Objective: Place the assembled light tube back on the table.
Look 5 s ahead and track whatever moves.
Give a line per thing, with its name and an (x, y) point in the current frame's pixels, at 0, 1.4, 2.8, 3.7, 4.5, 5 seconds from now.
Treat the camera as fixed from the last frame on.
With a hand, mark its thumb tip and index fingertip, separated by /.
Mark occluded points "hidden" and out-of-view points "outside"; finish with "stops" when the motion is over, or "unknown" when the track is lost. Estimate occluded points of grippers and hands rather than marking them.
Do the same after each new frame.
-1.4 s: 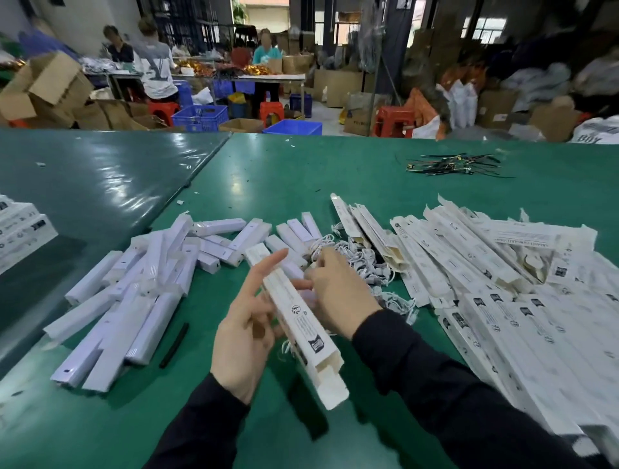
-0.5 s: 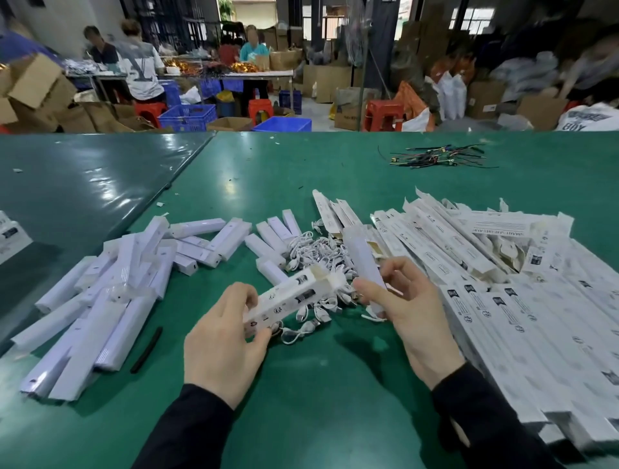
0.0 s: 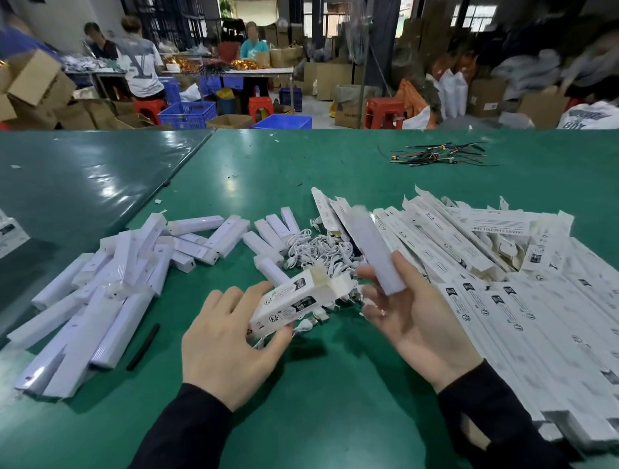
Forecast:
white printed packaging box: (292, 301) (276, 311) (312, 306) (290, 300) (288, 300) (268, 290)
white light tube: (375, 251) (351, 290) hidden hidden hidden hidden
coiled white charging cable: hidden hidden (368, 282) (309, 323) (312, 326) (313, 327)
left hand: (285, 318)/(271, 291) (267, 332)/(268, 260) (307, 330)/(302, 310) (311, 344)/(300, 294) (309, 339)/(299, 297) (311, 347)/(290, 303)
right hand: (393, 253)/(359, 251) (364, 288)/(360, 272) (357, 272)/(354, 273) (309, 313)/(305, 307) (313, 329)/(298, 324) (319, 336)/(297, 320)

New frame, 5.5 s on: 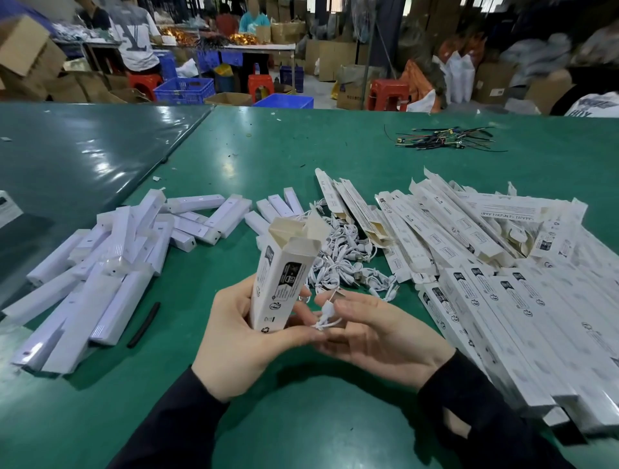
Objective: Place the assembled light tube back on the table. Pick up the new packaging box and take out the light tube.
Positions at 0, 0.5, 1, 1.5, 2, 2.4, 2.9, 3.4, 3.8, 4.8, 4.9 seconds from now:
white printed packaging box: (281, 278) (304, 291) (308, 303) (308, 300) (305, 303) (308, 301) (320, 363) (317, 369) (314, 375) (318, 381) (317, 380)
coiled white charging cable: (327, 314) (372, 252) (350, 269) hidden hidden hidden hidden hidden hidden hidden hidden
left hand: (321, 337)/(307, 300) (312, 325)/(300, 296) (306, 326)/(302, 304) (301, 325)/(298, 302) (300, 321)/(298, 304) (318, 324)/(322, 295) (331, 332)/(327, 274) (334, 334)/(325, 283) (339, 345)/(324, 302) (347, 357)/(337, 316) (346, 352)/(335, 316)
right hand: (331, 311)/(306, 302) (386, 259)/(372, 238) (346, 275)/(350, 257) (339, 279)/(338, 274) (335, 277)/(326, 283) (331, 287)/(340, 275) (323, 303)/(333, 269) (321, 299)/(320, 304) (333, 282)/(322, 284) (343, 278)/(313, 288) (332, 278)/(308, 289)

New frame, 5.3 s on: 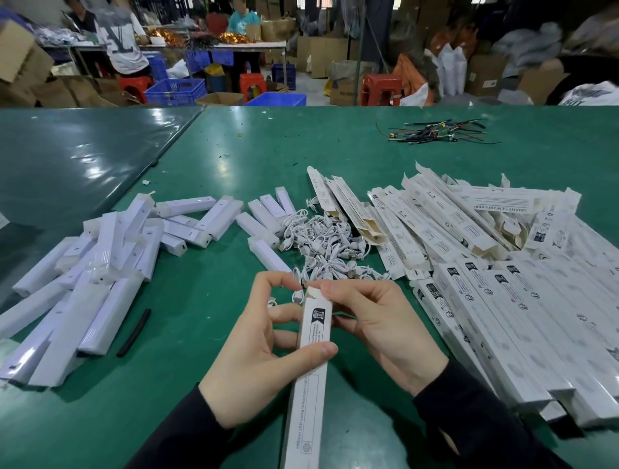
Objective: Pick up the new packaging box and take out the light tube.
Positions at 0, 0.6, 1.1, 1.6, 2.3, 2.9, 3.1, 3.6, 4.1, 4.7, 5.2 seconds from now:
white printed packaging box: (309, 382) (239, 399) (518, 295) (511, 323) stops
white printed packaging box: hidden hidden (403, 228) (403, 228) (393, 228) (321, 188) (218, 239) (235, 282) (235, 317) (286, 352) (281, 355)
white light tube: (108, 247) (108, 247) (108, 247) (100, 234) (89, 249) (93, 251) stops
left hand: (334, 352)/(301, 300) (316, 304)/(311, 294) (237, 272)/(254, 276) (158, 269)/(130, 246) (169, 283)/(143, 257) (245, 269)/(231, 247) (239, 266)/(244, 243) (237, 279)/(236, 260) (196, 259)/(230, 243) (271, 291)/(282, 257) (291, 307)/(270, 249)
right hand: (317, 285)/(304, 288) (294, 339)/(296, 307) (572, 324)/(583, 294) (515, 328)/(528, 307) (382, 252)/(386, 247) (359, 237)/(359, 212) (291, 297)/(284, 279) (252, 315)/(259, 293) (241, 324)/(217, 348) (285, 291)/(291, 257) (277, 288)/(277, 257)

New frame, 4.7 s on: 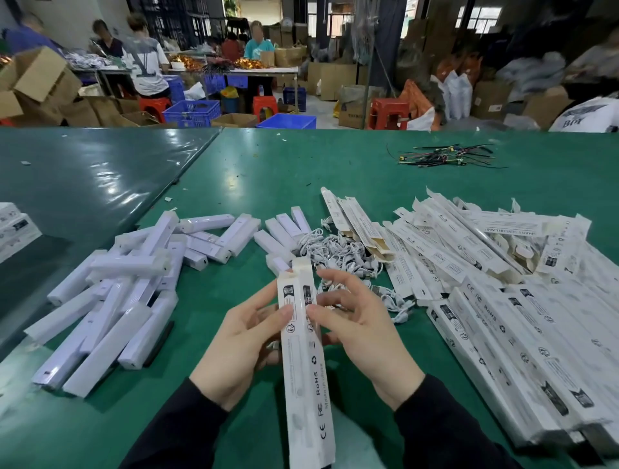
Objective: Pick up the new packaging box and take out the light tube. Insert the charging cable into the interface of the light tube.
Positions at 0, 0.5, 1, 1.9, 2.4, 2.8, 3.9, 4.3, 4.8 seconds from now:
white printed packaging box: (306, 367) (302, 370) (305, 386) (308, 396) (285, 390) (279, 390) (385, 349) (308, 285) (269, 273)
white light tube: (277, 265) (277, 265) (277, 265) (277, 265) (277, 265) (277, 265) (277, 265) (279, 272) (369, 236)
left hand: (295, 307)/(304, 275) (314, 323)/(293, 267) (309, 331)/(304, 297) (325, 352)/(307, 307) (322, 338)/(304, 302) (311, 329)/(303, 302) (318, 350)/(342, 297) (275, 321)/(271, 298) (273, 296)/(264, 279)
right hand: (306, 308)/(312, 275) (300, 305)/(300, 275) (301, 312)/(303, 291) (317, 301)/(306, 298) (322, 294)/(309, 297) (321, 295)/(308, 296) (314, 300)/(312, 296) (288, 298)/(276, 275) (386, 257)/(373, 255)

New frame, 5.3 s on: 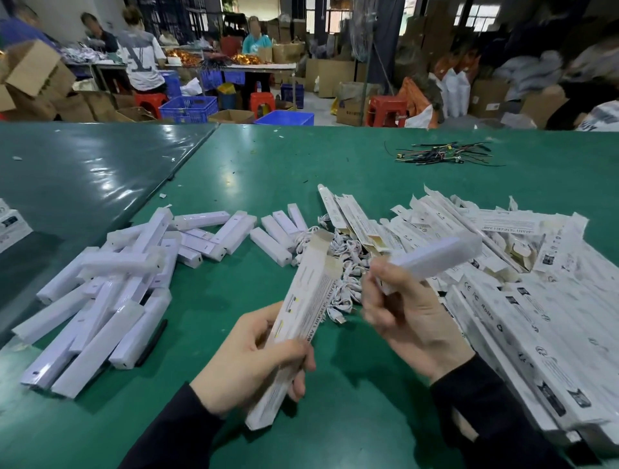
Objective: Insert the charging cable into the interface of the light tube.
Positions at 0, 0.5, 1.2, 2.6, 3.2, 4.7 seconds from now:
white printed packaging box: (295, 329) (283, 296) (296, 320) (308, 346) (306, 340) (247, 324)
white light tube: (430, 259) (380, 278) (390, 258) (387, 277) (354, 280) hidden
left hand: (311, 351)/(313, 337) (321, 335)/(309, 304) (328, 350)/(307, 331) (333, 365)/(327, 364) (330, 357)/(317, 352) (286, 319)/(277, 297)
right hand: (370, 273)/(369, 271) (348, 263)/(307, 290) (414, 233)/(382, 254) (363, 260)/(367, 286) (356, 255)/(365, 263) (299, 317)/(297, 312)

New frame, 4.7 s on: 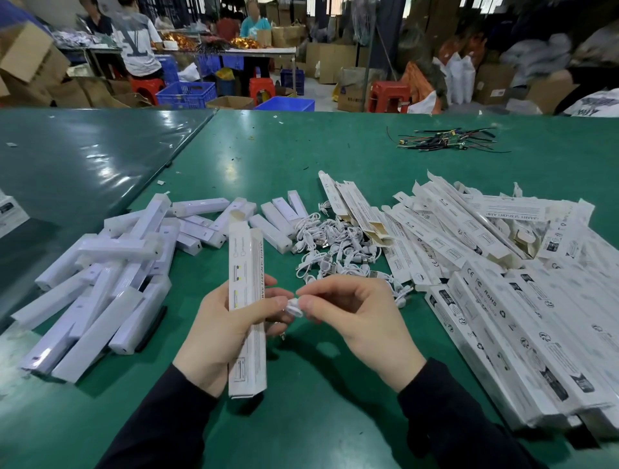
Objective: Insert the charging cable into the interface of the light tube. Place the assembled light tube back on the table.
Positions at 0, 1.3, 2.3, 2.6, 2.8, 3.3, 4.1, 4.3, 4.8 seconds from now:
white printed packaging box: (247, 309) (275, 338) (295, 348) (291, 347) (293, 343) (327, 310) (367, 313) (350, 334) (333, 354)
coiled white charging cable: (294, 308) (345, 253) hidden hidden hidden hidden hidden hidden hidden
left hand: (287, 304)/(277, 283) (317, 329)/(314, 324) (336, 356)/(341, 347) (329, 344)/(335, 339) (334, 341)/(341, 326) (338, 397)/(350, 285) (337, 338)/(352, 282) (311, 311)/(302, 260) (327, 321)/(318, 279)
right hand: (300, 302)/(298, 298) (355, 252)/(337, 256) (334, 292)/(334, 300) (330, 284)/(326, 295) (332, 264)/(315, 291) (356, 255)/(349, 251) (363, 248)/(348, 231) (334, 260)/(321, 249) (315, 273)/(303, 267)

